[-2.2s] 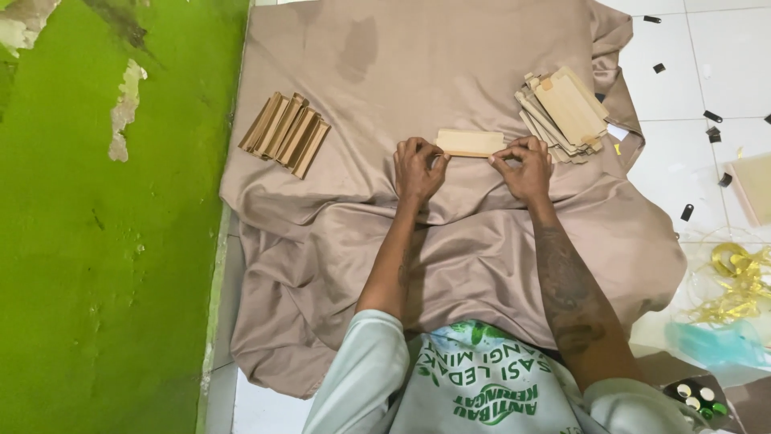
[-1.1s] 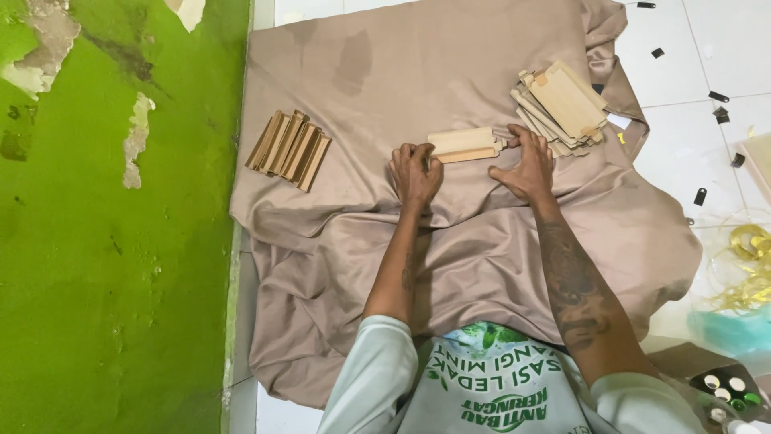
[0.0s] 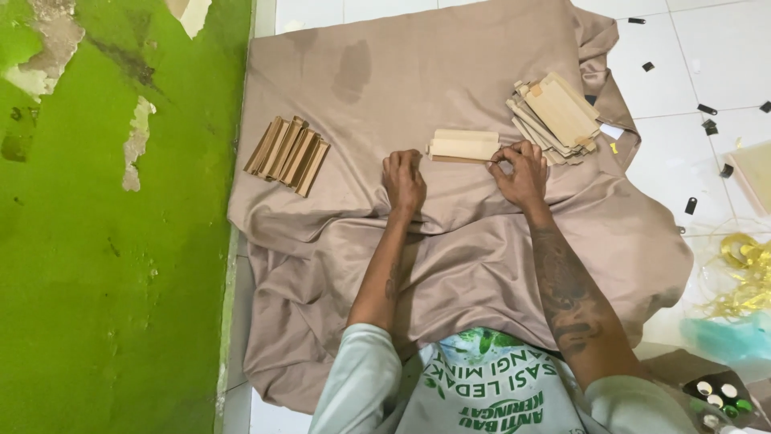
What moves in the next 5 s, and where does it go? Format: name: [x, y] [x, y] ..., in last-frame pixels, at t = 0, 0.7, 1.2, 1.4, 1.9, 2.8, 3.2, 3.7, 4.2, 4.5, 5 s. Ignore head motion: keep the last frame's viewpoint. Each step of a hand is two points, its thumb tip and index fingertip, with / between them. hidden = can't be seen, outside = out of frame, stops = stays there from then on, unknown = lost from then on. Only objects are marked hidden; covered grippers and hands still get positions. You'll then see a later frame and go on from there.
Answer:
left hand: [416, 171]/[418, 157] [431, 173]/[427, 168] [438, 174]/[433, 166] [437, 168]/[430, 168] [437, 169]/[427, 168] [437, 175]/[432, 155] [440, 175]/[434, 165] [451, 183]/[446, 158] [446, 179]/[444, 161] [443, 168]/[438, 166] [442, 170]/[432, 171]
right hand: [490, 166]/[493, 162] [492, 168]/[495, 169] [482, 178]/[492, 166] [486, 167]/[494, 166] [485, 169]/[493, 161] [492, 164]/[514, 134] [494, 174]/[494, 148] [491, 170]/[492, 161] [489, 172]/[493, 151] [492, 170]/[500, 162] [489, 168]/[500, 166]

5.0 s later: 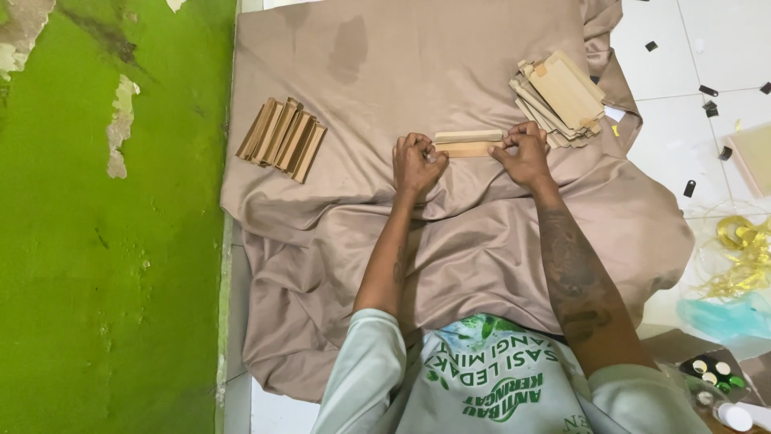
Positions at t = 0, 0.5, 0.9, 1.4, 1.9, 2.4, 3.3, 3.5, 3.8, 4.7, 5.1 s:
left hand: [444, 156]/[433, 157] [447, 152]/[430, 153] [446, 152]/[429, 147] [453, 156]/[430, 139] [439, 152]/[429, 131] [444, 158]/[436, 135] [465, 157]/[428, 133] [471, 162]/[439, 144] [482, 183]/[446, 131] [443, 162]/[444, 146] [445, 156]/[442, 139]
right hand: [491, 153]/[502, 152] [481, 152]/[503, 149] [492, 151]/[510, 141] [474, 154]/[506, 142] [484, 152]/[507, 136] [504, 144]/[496, 129] [491, 155]/[500, 164] [487, 163]/[495, 154] [489, 169]/[486, 164] [492, 171]/[502, 132] [491, 163]/[491, 152]

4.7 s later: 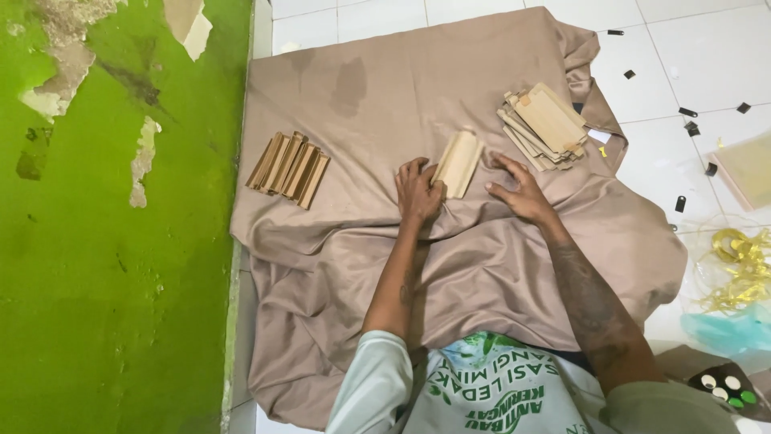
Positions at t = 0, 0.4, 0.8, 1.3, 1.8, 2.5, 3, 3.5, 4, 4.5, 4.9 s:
left hand: [439, 185]/[440, 169] [441, 178]/[437, 163] [443, 183]/[429, 163] [440, 184]/[430, 177] [434, 177]/[422, 183] [436, 183]/[425, 170] [447, 180]/[429, 166] [433, 178]/[423, 162] [440, 184]/[432, 164] [444, 180]/[434, 178] [444, 175]/[417, 163]
right hand: [486, 191]/[493, 154] [485, 184]/[485, 174] [482, 179]/[487, 173] [483, 179]/[486, 173] [488, 170]/[493, 173] [482, 178]/[480, 162] [482, 175]/[491, 152] [482, 168]/[491, 155] [481, 171]/[483, 165] [475, 172]/[484, 173] [468, 173]/[493, 157]

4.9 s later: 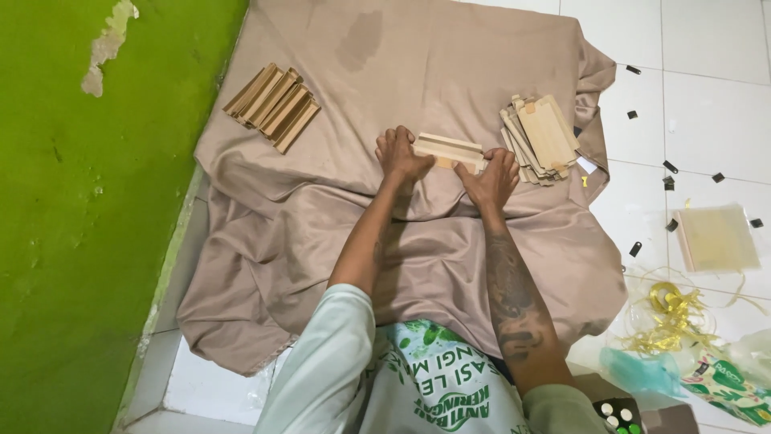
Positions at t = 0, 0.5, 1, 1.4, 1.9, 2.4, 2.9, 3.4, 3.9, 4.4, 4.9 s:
left hand: [434, 162]/[411, 142] [419, 160]/[424, 146] [423, 169]/[427, 163] [425, 174]/[436, 163] [421, 168]/[416, 148] [427, 163]/[423, 155] [426, 160]/[423, 157] [426, 164]/[416, 164] [420, 159]/[412, 141] [421, 156]/[410, 140] [444, 168]/[420, 170]
right hand: [458, 167]/[487, 158] [469, 171]/[470, 156] [465, 176]/[458, 167] [459, 181]/[452, 167] [463, 172]/[480, 160] [461, 173]/[472, 157] [464, 167]/[468, 164] [464, 166]/[474, 170] [474, 165]/[486, 156] [470, 165]/[488, 151] [469, 157]/[477, 163]

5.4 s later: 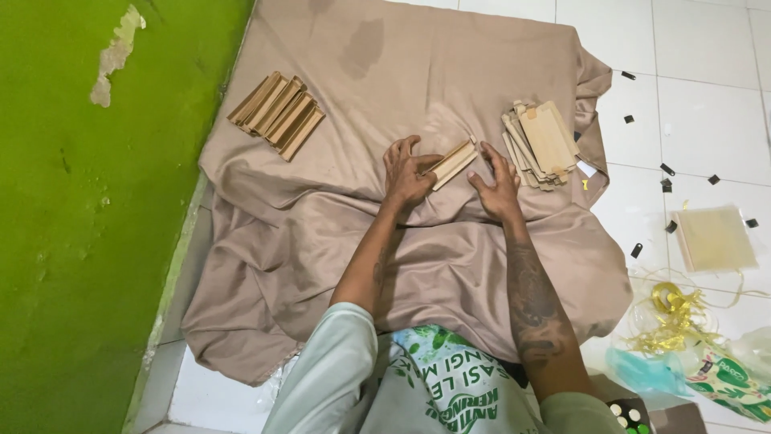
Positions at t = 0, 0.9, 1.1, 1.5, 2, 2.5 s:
left hand: [432, 177]/[444, 158] [418, 166]/[433, 166] [425, 169]/[435, 156] [426, 164]/[431, 161] [426, 166]/[426, 157] [424, 162]/[423, 150]
right hand: [469, 176]/[482, 144] [471, 168]/[477, 170] [470, 169]/[476, 171] [477, 165]/[477, 171] [466, 187]/[473, 158] [471, 185]/[479, 160]

